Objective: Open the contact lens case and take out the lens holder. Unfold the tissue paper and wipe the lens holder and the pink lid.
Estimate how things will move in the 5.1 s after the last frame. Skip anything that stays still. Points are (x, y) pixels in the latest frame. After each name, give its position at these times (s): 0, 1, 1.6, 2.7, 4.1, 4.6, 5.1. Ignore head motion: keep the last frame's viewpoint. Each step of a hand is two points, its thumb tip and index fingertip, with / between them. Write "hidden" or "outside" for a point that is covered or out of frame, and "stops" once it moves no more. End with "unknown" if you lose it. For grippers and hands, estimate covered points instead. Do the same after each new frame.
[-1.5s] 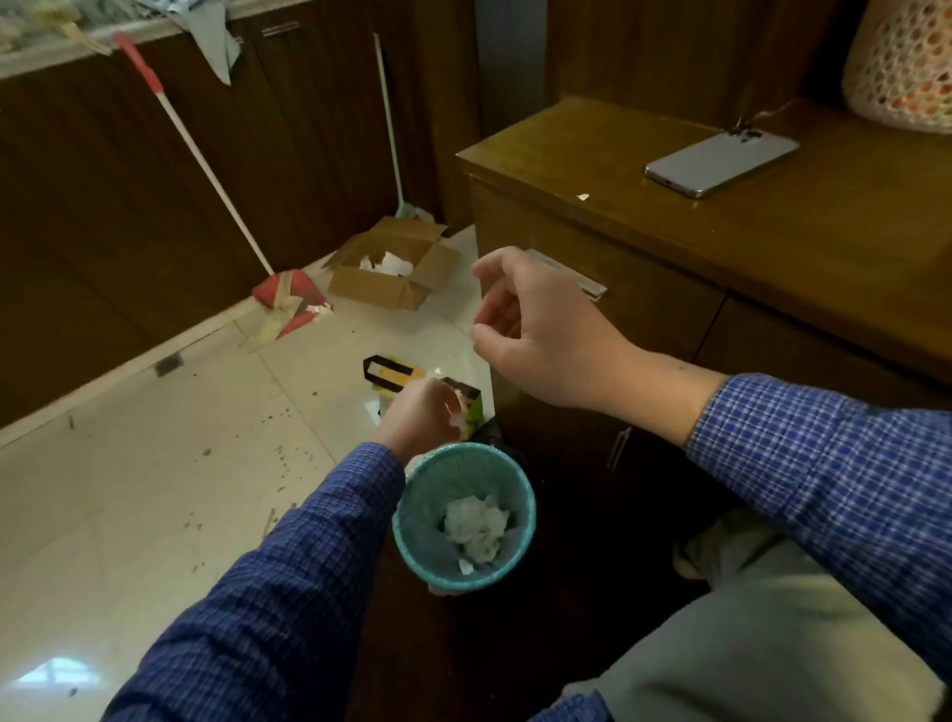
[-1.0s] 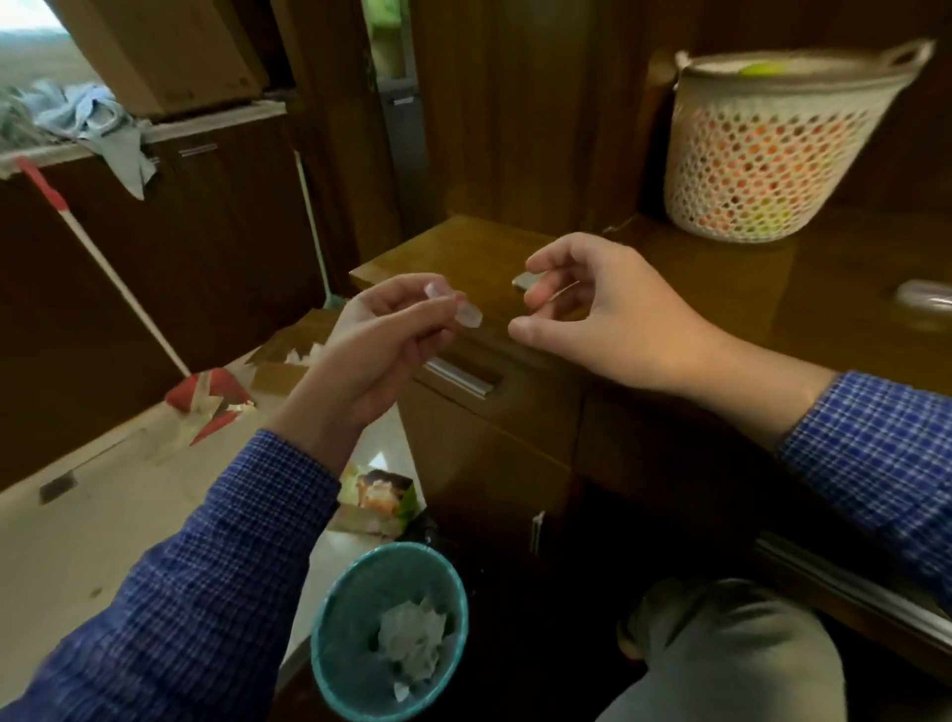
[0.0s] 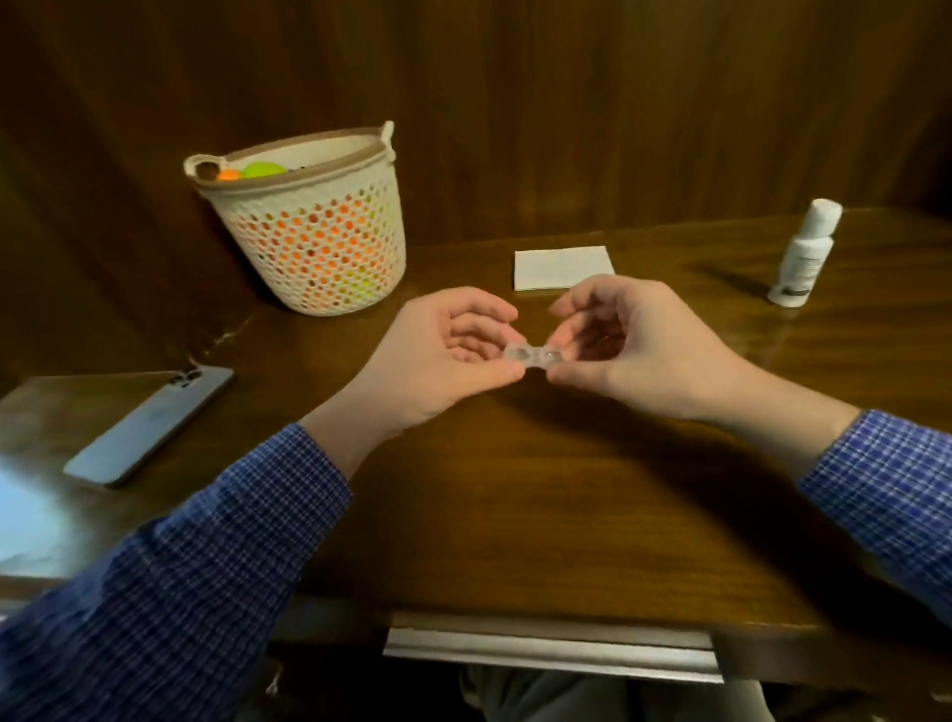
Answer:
clear double-well lens holder: (533, 356) (567, 405) stops
white tissue sheet: (562, 268) (562, 268) (560, 266) (560, 270) (553, 207) (555, 167) (558, 183)
left hand: (517, 372)/(516, 321) (540, 221)/(545, 212) (530, 281)/(538, 271) (526, 279)/(532, 249) (511, 190)/(511, 171) (508, 133)/(506, 115) (506, 142)/(505, 116)
right hand: (548, 379)/(548, 317) (622, 232)/(621, 222) (585, 275)/(581, 273) (593, 270)/(595, 249) (587, 187)/(592, 196) (597, 135)/(605, 154) (596, 139)/(598, 154)

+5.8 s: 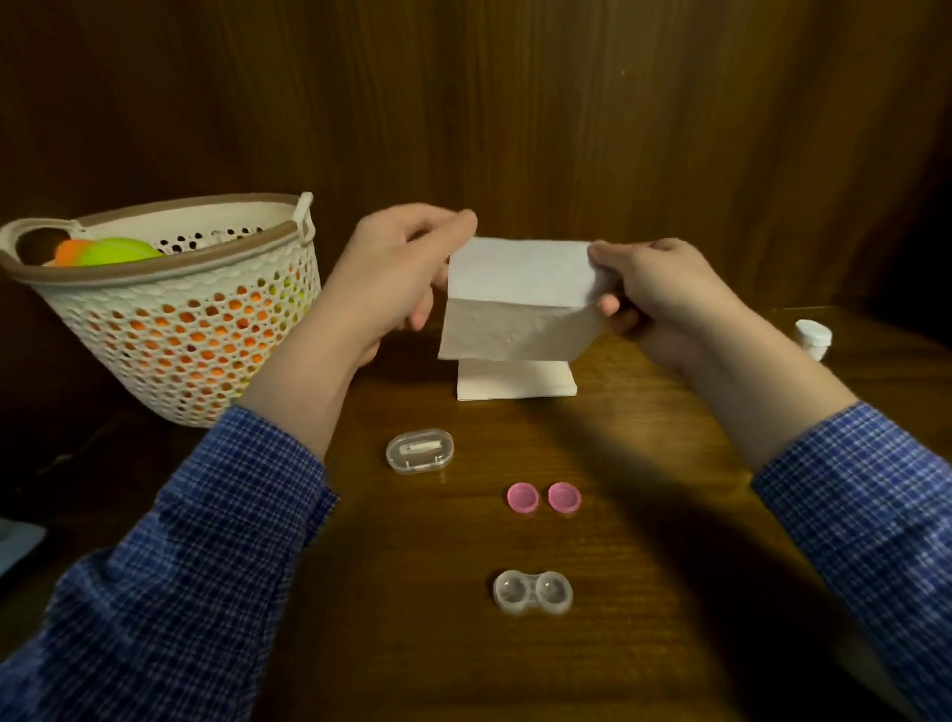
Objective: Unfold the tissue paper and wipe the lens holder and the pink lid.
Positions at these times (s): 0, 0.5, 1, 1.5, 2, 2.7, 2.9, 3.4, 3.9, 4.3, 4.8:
white tissue sheet: (524, 299) (545, 503) (516, 639) (551, 498) (545, 538) (579, 627) (565, 544) (592, 569) (620, 504) (590, 604) (581, 606)
left hand: (468, 215)/(468, 214) (482, 383)/(484, 249) (496, 468)/(504, 323) (499, 497)/(484, 448) (458, 484)/(493, 479) (569, 620)/(561, 568) (538, 548)/(543, 514) (503, 559)/(545, 577) (518, 559)/(512, 482) (531, 607)/(545, 581) (524, 623)/(532, 593)
right hand: (591, 249)/(592, 265) (628, 367)/(659, 403) (553, 551)/(580, 616) (592, 460)/(558, 479) (618, 511)/(581, 485) (576, 573)/(556, 493) (569, 534)/(557, 482) (620, 531)/(598, 555) (600, 502)/(606, 487) (561, 620)/(532, 593) (555, 620)/(523, 614)

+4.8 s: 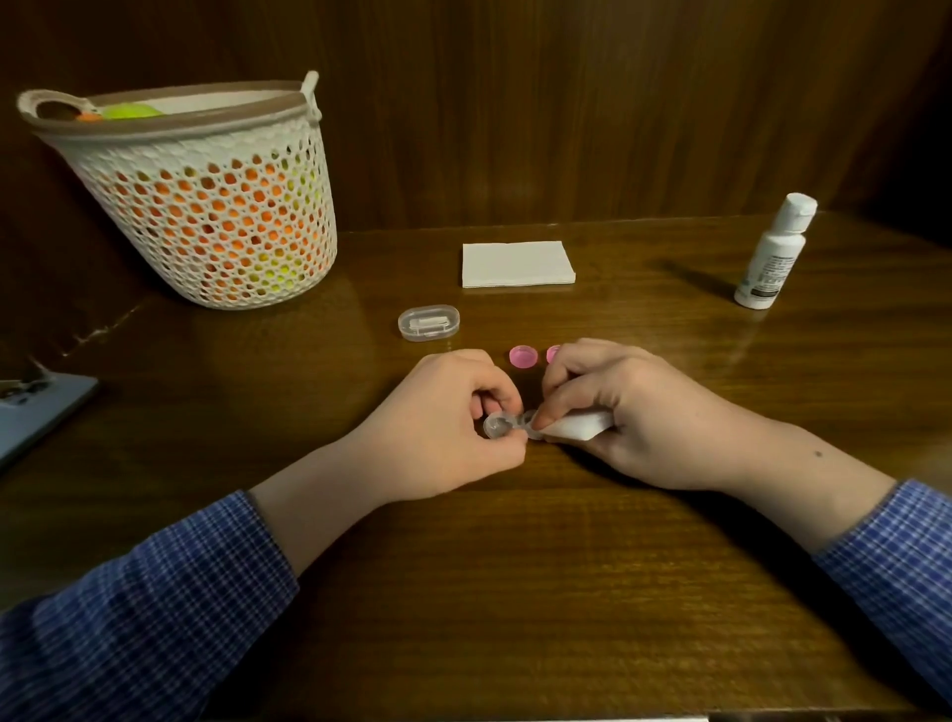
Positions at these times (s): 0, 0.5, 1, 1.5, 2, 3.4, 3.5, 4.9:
clear double-well lens holder: (516, 424) (519, 364) (518, 379) (510, 350) (528, 381) (513, 355) (518, 358) (521, 357)
white tissue sheet: (573, 424) (593, 378) (575, 382) (603, 344) (584, 399) (609, 366) (611, 360) (613, 352)
left hand: (523, 441)/(531, 418) (527, 385)/(550, 362) (524, 401)/(536, 383) (521, 369)/(543, 366) (526, 381)/(549, 410) (515, 365)/(543, 368) (520, 368)/(549, 373) (524, 373)/(554, 364)
right hand: (550, 438)/(523, 432) (551, 384)/(534, 370) (535, 400)/(516, 392) (560, 354)/(549, 350) (559, 380)/(529, 363) (589, 358)/(549, 347) (589, 359)/(554, 342) (593, 345)/(563, 332)

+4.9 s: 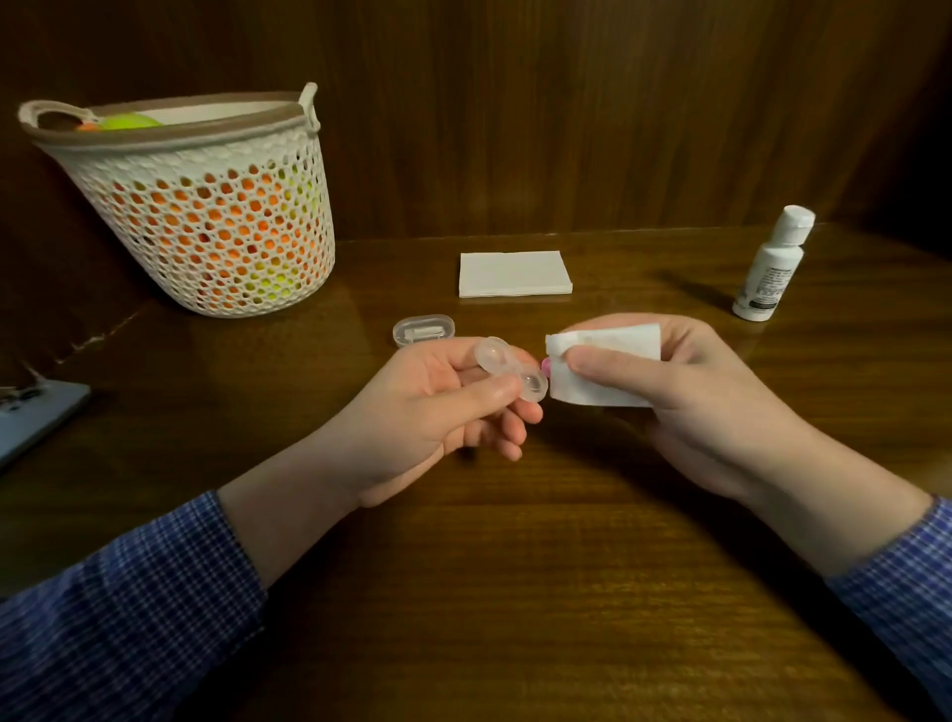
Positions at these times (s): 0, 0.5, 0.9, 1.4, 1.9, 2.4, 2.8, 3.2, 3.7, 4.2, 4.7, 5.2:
clear double-well lens holder: (512, 369) (512, 380) (530, 381) (510, 415) (524, 383) (510, 381) (517, 377) (522, 386) (522, 392) (517, 383) (513, 408) (502, 426)
white tissue sheet: (602, 366) (575, 396) (585, 395) (564, 426) (573, 392) (583, 373) (570, 416) (570, 427) (574, 430) (580, 401) (571, 439) (562, 449)
left hand: (513, 386)/(544, 377) (510, 399)/(531, 372) (518, 402)/(541, 361) (513, 397)/(540, 402) (514, 392)/(531, 348) (511, 361)/(542, 365) (509, 366)/(538, 369) (511, 374)/(536, 369) (522, 403)/(552, 419) (520, 415)/(538, 383) (505, 373)/(531, 415) (504, 408)/(528, 409)
right hand: (582, 359)/(553, 345) (534, 405)/(510, 389) (543, 401)/(528, 385) (532, 423)/(504, 413) (550, 394)/(512, 375) (565, 379)/(533, 355) (541, 413)/(513, 378) (529, 421)/(503, 394) (531, 431)/(516, 416) (528, 415)/(508, 404) (546, 431)/(522, 415) (536, 438)/(500, 416)

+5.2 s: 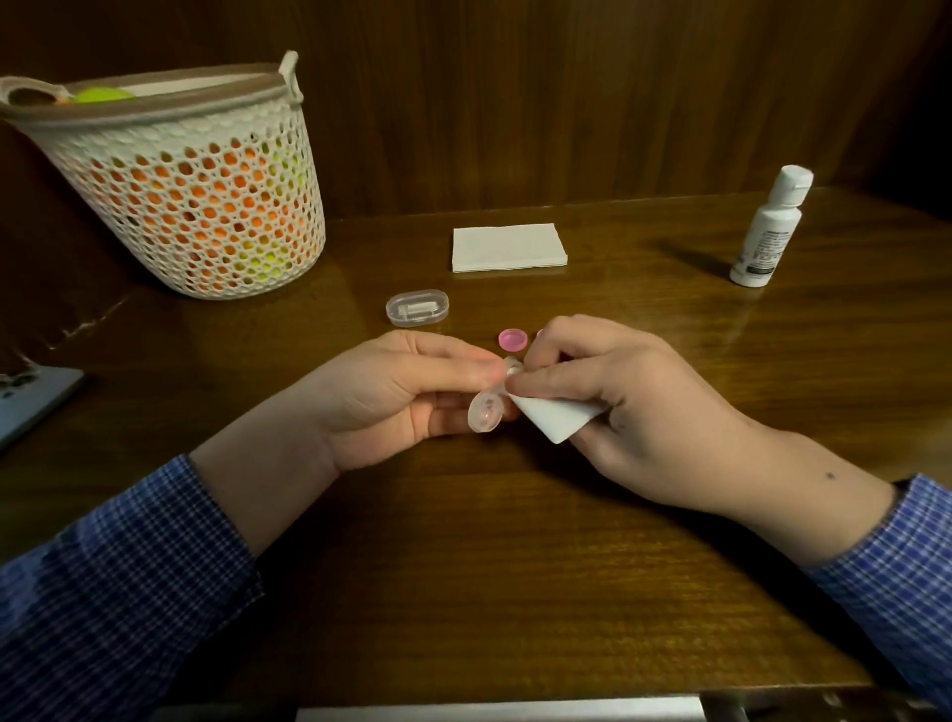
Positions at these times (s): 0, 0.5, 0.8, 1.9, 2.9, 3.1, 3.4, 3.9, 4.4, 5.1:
clear double-well lens holder: (497, 395) (509, 354) (531, 326) (510, 396) (505, 373) (507, 377) (509, 366) (510, 371) (514, 385) (517, 384)
white tissue sheet: (558, 415) (560, 368) (572, 353) (563, 404) (559, 413) (557, 413) (574, 381) (575, 341) (573, 381) (576, 389)
left hand: (498, 375)/(523, 377) (508, 348)/(519, 322) (511, 344)/(517, 307) (500, 378)/(531, 372) (503, 362)/(537, 359) (508, 364)/(527, 346) (499, 350)/(527, 333) (503, 355)/(533, 342) (504, 372)/(520, 342) (512, 377)/(524, 332)
right hand: (532, 405)/(494, 385) (532, 361)/(500, 341) (552, 339)/(516, 314) (534, 397)/(507, 369) (517, 407)/(488, 380) (516, 407)/(492, 388) (528, 387)/(507, 366) (537, 350)/(518, 330) (538, 358)/(525, 359) (533, 374)/(515, 375)

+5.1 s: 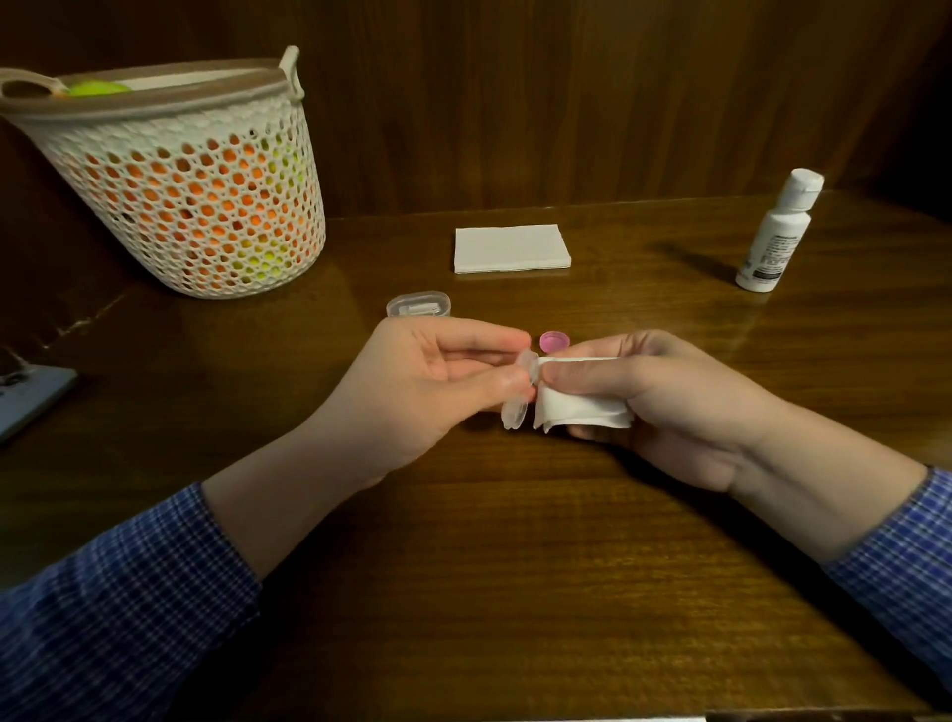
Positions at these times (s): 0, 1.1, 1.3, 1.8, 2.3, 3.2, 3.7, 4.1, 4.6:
clear double-well lens holder: (521, 390) (517, 366) (517, 371) (525, 359) (540, 371) (527, 369) (524, 377) (519, 372) (519, 352)
white tissue sheet: (582, 396) (578, 389) (573, 400) (573, 416) (604, 349) (587, 373) (584, 403) (576, 404) (571, 403)
left hand: (517, 384)/(528, 336) (513, 349)/(536, 332) (507, 357)/(527, 328) (519, 357)/(529, 307) (525, 341)/(553, 377) (521, 364)/(533, 337) (515, 364)/(545, 338) (510, 363)/(538, 339) (515, 352)/(532, 305)
right hand: (537, 380)/(519, 380) (532, 368)/(524, 371) (524, 376)/(520, 382) (526, 382)/(506, 387) (556, 349)/(554, 342) (548, 345)/(536, 360) (534, 383)/(530, 393) (529, 379)/(525, 386) (530, 383)/(520, 390)

